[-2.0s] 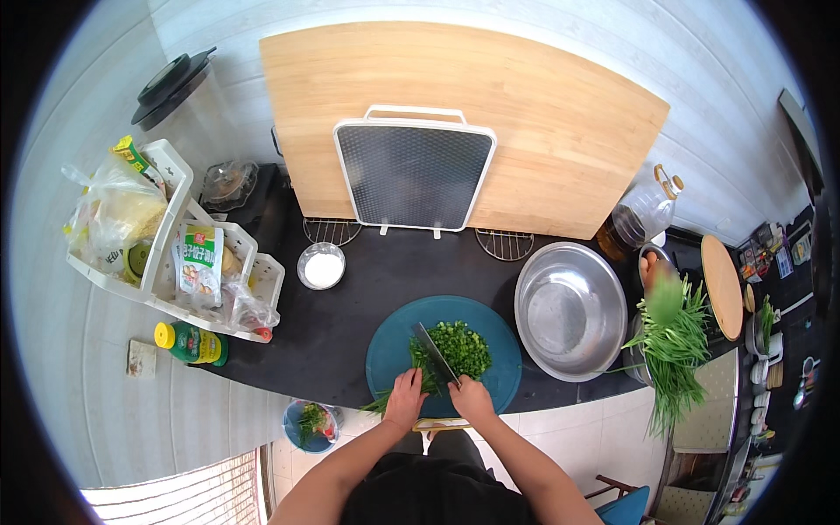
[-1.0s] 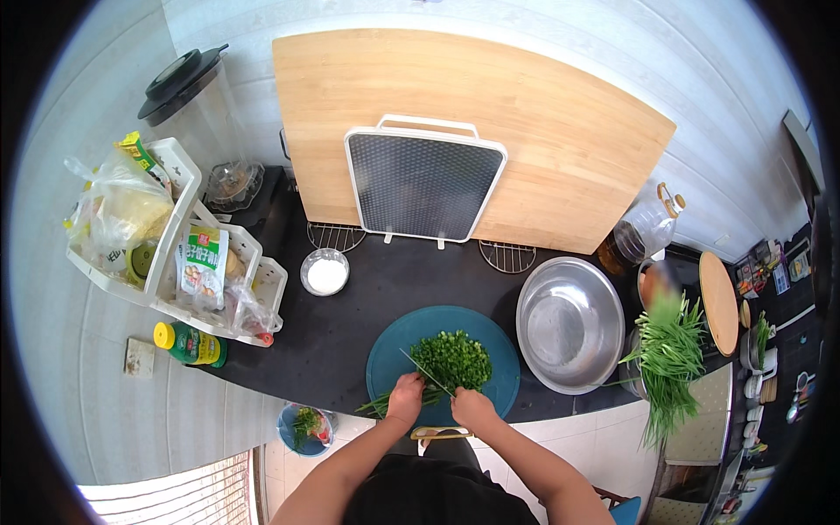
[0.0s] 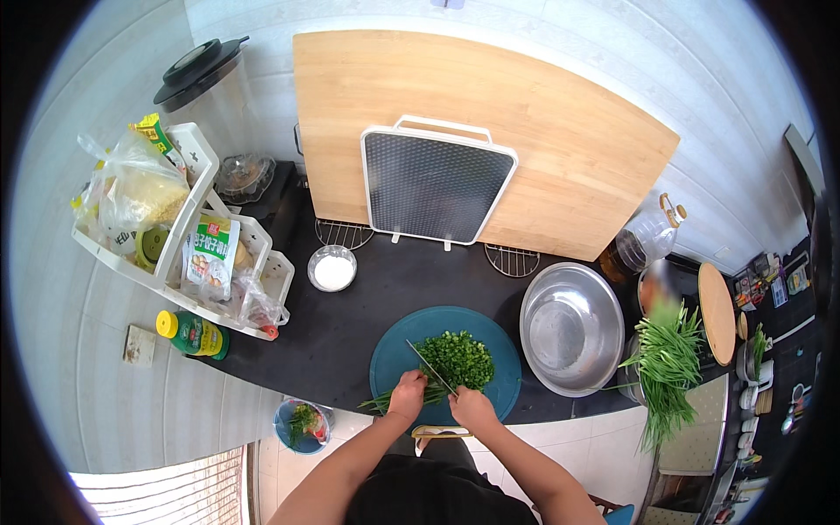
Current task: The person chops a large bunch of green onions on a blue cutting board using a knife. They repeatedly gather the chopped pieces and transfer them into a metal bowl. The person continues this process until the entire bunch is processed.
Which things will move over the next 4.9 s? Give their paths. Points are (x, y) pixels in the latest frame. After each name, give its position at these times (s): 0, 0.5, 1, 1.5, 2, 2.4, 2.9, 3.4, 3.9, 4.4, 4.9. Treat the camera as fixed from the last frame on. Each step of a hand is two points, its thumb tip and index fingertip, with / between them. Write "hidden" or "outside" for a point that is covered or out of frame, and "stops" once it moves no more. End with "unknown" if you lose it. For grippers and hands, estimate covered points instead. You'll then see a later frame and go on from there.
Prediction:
kitchen knife: (432, 369) (417, 367) (435, 352) (437, 377) (432, 371) (440, 361) (425, 377) (404, 368) (443, 364) (431, 372) (437, 362)
left hand: (424, 383)/(425, 383) (421, 391)/(426, 385) (423, 391)/(425, 378) (424, 396)/(424, 379) (424, 395)/(426, 384) (424, 397)/(425, 381) (421, 394)/(424, 388) (421, 401)/(426, 395) (422, 390)/(424, 387) stops
right hand: (450, 395)/(459, 401) (445, 395)/(446, 394) (447, 381)/(456, 387) (452, 407)/(460, 412) (450, 404)/(451, 403) (450, 390)/(457, 396) (447, 401)/(454, 401) (433, 392)/(436, 391) (453, 395)/(461, 401) (443, 404)/(449, 408) (449, 391)/(458, 398)

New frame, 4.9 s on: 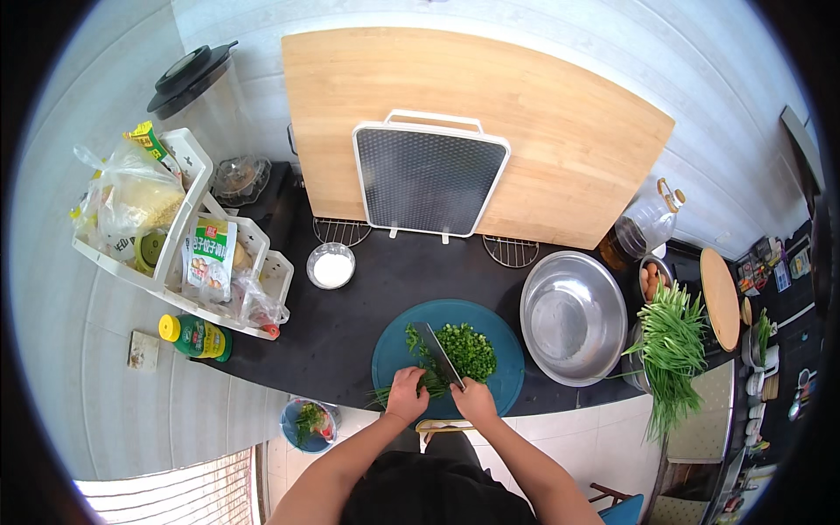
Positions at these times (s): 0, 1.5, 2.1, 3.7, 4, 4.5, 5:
kitchen knife: (440, 356) (433, 373) (409, 362) (424, 380) (403, 370) (445, 369) (442, 376)
left hand: (424, 385)/(425, 373) (420, 393)/(418, 391) (421, 397)/(422, 393) (418, 398)/(417, 394) (419, 398)/(419, 394) (428, 393)/(429, 381) (424, 391)/(423, 385)
right hand: (452, 384)/(462, 391) (451, 403)/(462, 408) (432, 386)/(440, 390) (451, 414)/(454, 411) (436, 398)/(439, 397) (461, 395)/(470, 400) (458, 402)/(467, 406)

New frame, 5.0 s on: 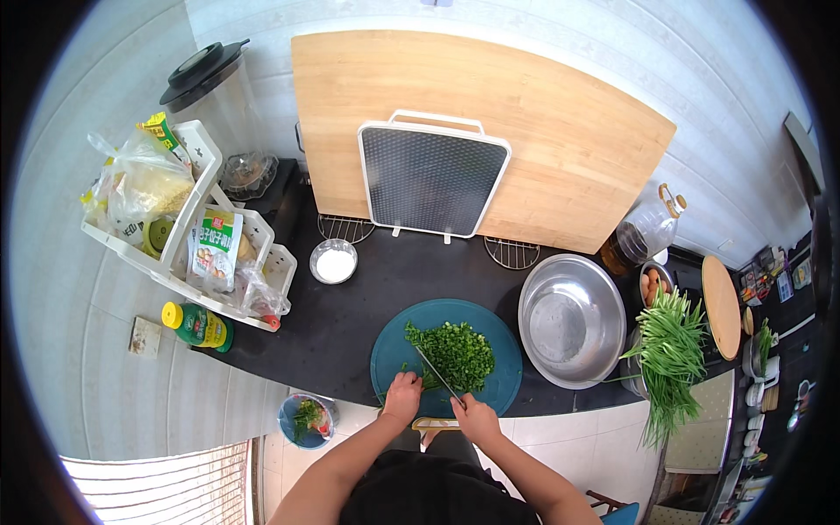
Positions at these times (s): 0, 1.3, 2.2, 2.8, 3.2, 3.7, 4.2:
kitchen knife: (438, 374) (422, 378) (456, 358) (454, 365) (452, 369) (445, 376) (429, 383)
left hand: (421, 389)/(420, 383) (418, 394)/(421, 390) (412, 388)/(410, 379) (406, 381)/(406, 366) (410, 386)/(405, 372) (417, 397)/(412, 378) (413, 395)/(411, 393)

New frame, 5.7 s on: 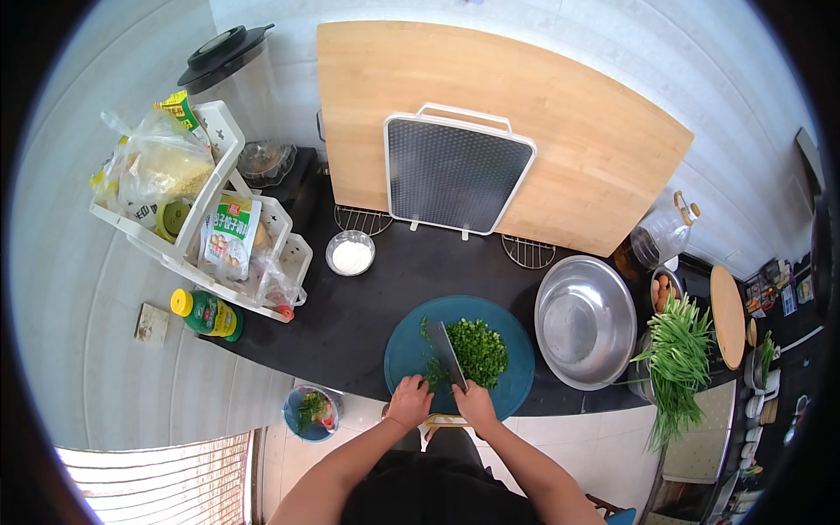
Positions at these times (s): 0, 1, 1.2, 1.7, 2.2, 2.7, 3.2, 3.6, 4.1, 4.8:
kitchen knife: (446, 353) (419, 360) (446, 350) (429, 376) (452, 345) (445, 369) (420, 369) (432, 357) (445, 362) (411, 361)
left hand: (427, 394)/(428, 385) (426, 393)/(432, 387) (425, 393)/(432, 383) (422, 391)/(428, 387) (428, 383)/(431, 377) (425, 390)/(423, 380) (420, 388)/(426, 386) (423, 375)/(415, 360) (425, 391)/(423, 383) (422, 394)/(425, 390)
right hand: (454, 385)/(461, 392) (441, 391)/(446, 391) (454, 382)/(460, 390) (448, 403)/(457, 407) (459, 378)/(464, 384) (459, 395)/(468, 400) (446, 398)/(450, 397) (448, 387)/(455, 390) (459, 390)/(470, 399) (431, 386)/(443, 391)

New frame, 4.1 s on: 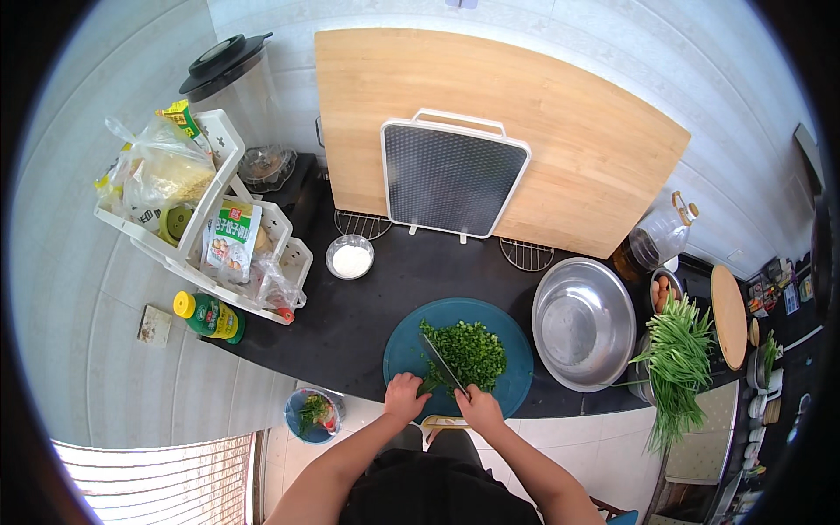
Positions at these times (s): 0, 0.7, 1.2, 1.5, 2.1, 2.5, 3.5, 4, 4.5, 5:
kitchen knife: (444, 364) (410, 362) (427, 376) (407, 369) (439, 370) (427, 375) (442, 367) (427, 377) (430, 356) (412, 377)
right hand: (457, 391)/(468, 400) (430, 387)/(442, 392) (445, 401)/(457, 407) (427, 392)/(438, 396) (452, 395)/(464, 404) (447, 401)/(458, 406) (455, 394)/(465, 401) (448, 405)/(457, 407) (442, 385)/(451, 390) (435, 401)/(444, 403)

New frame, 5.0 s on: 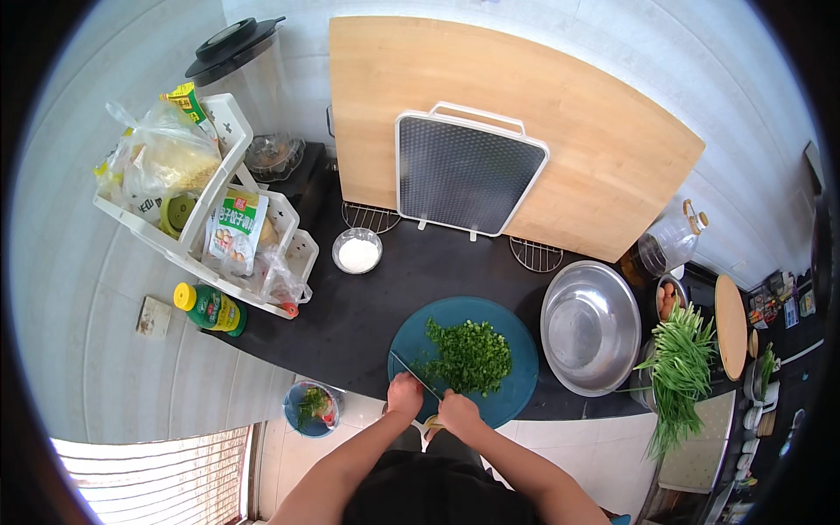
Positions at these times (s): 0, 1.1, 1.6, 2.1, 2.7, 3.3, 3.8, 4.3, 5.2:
kitchen knife: (416, 375) (462, 361) (442, 372) (425, 383) (427, 373) (489, 361) (493, 365) (523, 377) (514, 379)
left hand: (419, 385)/(421, 384) (438, 399)/(437, 395) (423, 389)/(419, 385) (422, 385)/(419, 382) (418, 385)/(414, 381) (430, 375)/(429, 362) (454, 358)/(428, 322) (459, 365)/(437, 328) (452, 363)/(431, 325)
right hand: (438, 401)/(447, 402) (472, 393)/(480, 398) (455, 400)/(466, 406) (444, 407)/(454, 408) (446, 401)/(455, 405) (494, 398)/(501, 402) (496, 404)/(503, 407) (518, 412)/(522, 417) (505, 412)/(504, 423)

